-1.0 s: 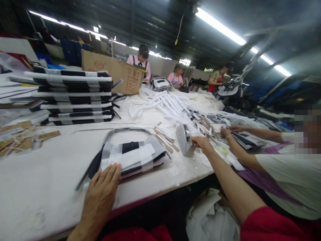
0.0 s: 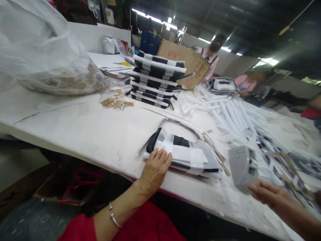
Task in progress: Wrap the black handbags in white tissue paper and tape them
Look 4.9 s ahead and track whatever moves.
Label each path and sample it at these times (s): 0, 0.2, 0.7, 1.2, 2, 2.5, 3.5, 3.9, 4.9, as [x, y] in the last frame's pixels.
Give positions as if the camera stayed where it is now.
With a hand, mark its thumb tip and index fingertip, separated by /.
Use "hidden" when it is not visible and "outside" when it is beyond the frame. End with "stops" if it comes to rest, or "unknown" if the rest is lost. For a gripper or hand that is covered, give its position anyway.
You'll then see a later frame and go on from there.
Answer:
strip of clear tape: [249, 189] [197, 163] [162, 141] [167, 136] [167, 139] hidden hidden hidden hidden
left hand: [166, 162]/[171, 154] [166, 162]/[171, 155] [167, 162]/[171, 154] [166, 162]/[171, 155] [171, 154]/[170, 153] [170, 143]/[171, 134] [190, 176]/[193, 151] [189, 174]/[193, 152] [161, 150]/[165, 145]
right hand: [247, 184]/[253, 194] [200, 164]/[205, 168] [168, 148]/[169, 145] [170, 131]/[172, 128] [186, 154]/[184, 143] [192, 170]/[194, 149] [194, 173]/[196, 146] [198, 171]/[200, 155] [192, 173]/[191, 155]

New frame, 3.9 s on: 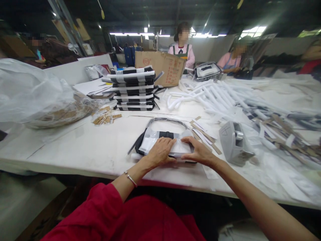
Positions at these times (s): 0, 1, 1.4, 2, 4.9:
black handbag wrapped in tissue: [168, 145] [164, 145] [163, 145] [168, 152] [168, 152]
left hand: [176, 161]/[177, 141] [145, 147]/[149, 142] [146, 146]/[149, 141] [155, 142]/[155, 133] [83, 89]/[84, 94]
right hand: [182, 156]/[181, 142] [179, 160]/[174, 144] [178, 160]/[174, 143] [179, 137]/[180, 130] unknown

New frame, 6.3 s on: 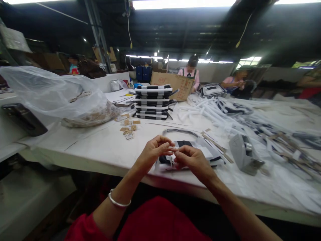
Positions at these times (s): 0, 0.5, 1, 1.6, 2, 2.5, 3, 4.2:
brown hang tag with string: [169, 159] outside outside outside [227, 194] [185, 145] [165, 137] [163, 135]
left hand: [171, 144]/[170, 144] [203, 239]/[211, 232] outside [170, 197]/[173, 188] [158, 141]/[157, 142] [162, 135]/[162, 136] [162, 140]/[166, 138] [158, 133]/[158, 135]
right hand: [175, 152]/[176, 157] [209, 193]/[205, 195] [226, 206]/[220, 202] [209, 215]/[205, 210] [204, 164]/[205, 165] [171, 135]/[172, 137] [162, 140]/[164, 140] [166, 136]/[163, 131]

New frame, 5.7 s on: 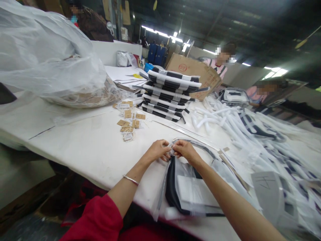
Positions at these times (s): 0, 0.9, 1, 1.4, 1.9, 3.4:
brown hang tag with string: [170, 150] [162, 149] [162, 148] [160, 145] hidden hidden
left hand: [170, 149]/[170, 147] [160, 145]/[156, 143] [159, 144]/[155, 142] [156, 143]/[154, 141] [165, 149]/[164, 148] [207, 173]/[207, 162]
right hand: [171, 146]/[174, 147] [176, 151]/[174, 149] [174, 150]/[172, 147] [171, 152]/[168, 151] [178, 163]/[174, 159] [218, 222]/[228, 203]

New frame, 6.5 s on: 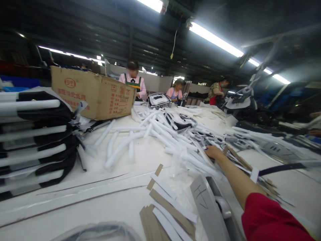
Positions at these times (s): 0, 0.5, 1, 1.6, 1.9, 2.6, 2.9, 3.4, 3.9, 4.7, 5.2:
coiled grey strap: hidden hidden [196, 210] hidden outside outside outside outside outside outside outside

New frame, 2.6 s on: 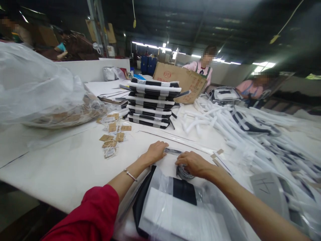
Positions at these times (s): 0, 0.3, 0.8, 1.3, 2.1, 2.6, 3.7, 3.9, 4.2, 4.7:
coiled grey strap: [185, 170] [177, 166] [171, 162] stops
short brown cardboard strip: [214, 154] [214, 154] [214, 154] [214, 154] [214, 154] [214, 154] [234, 157] [234, 160] hidden hidden
right hand: [186, 167]/[176, 168] [175, 160]/[171, 157] [172, 154]/[170, 148] [171, 155]/[170, 154] [251, 172]/[246, 174] [226, 164]/[224, 164] [236, 161]/[232, 159] [233, 161]/[231, 161] [229, 160]/[229, 157] [231, 168]/[222, 157]

